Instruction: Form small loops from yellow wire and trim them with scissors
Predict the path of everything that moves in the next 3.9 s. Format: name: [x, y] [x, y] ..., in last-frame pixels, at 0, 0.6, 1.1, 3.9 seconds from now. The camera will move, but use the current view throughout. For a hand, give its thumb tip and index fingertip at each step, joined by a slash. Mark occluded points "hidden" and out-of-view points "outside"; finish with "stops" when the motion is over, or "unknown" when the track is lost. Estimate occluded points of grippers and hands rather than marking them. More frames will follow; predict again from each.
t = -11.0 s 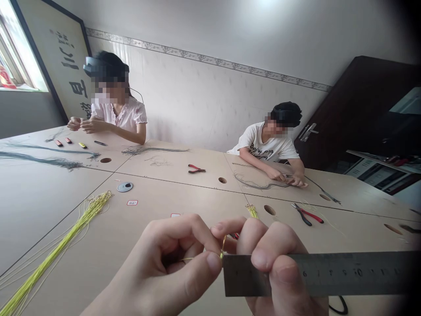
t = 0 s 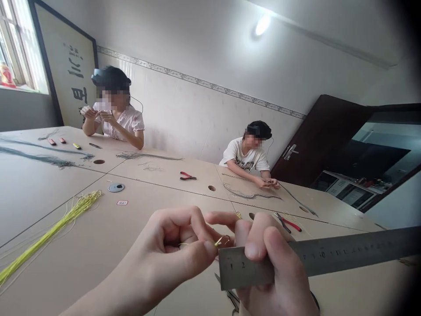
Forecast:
steel ruler: [329, 255] hidden hidden [339, 297]
short looped yellow wire piece: [219, 243] [222, 270] [226, 272] hidden
left hand: [222, 237]/[200, 260] [239, 271]/[195, 287] [228, 268]/[196, 288] unknown
right hand: [271, 229]/[256, 264] [295, 260]/[273, 311] [288, 256]/[272, 298] [290, 255]/[268, 293]

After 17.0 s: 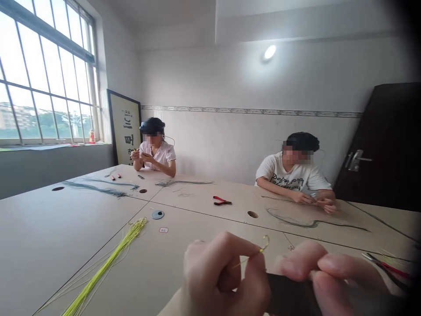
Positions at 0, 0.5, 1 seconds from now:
left hand: [235, 254]/[252, 272] [236, 257]/[252, 267] [247, 249]/[263, 267]

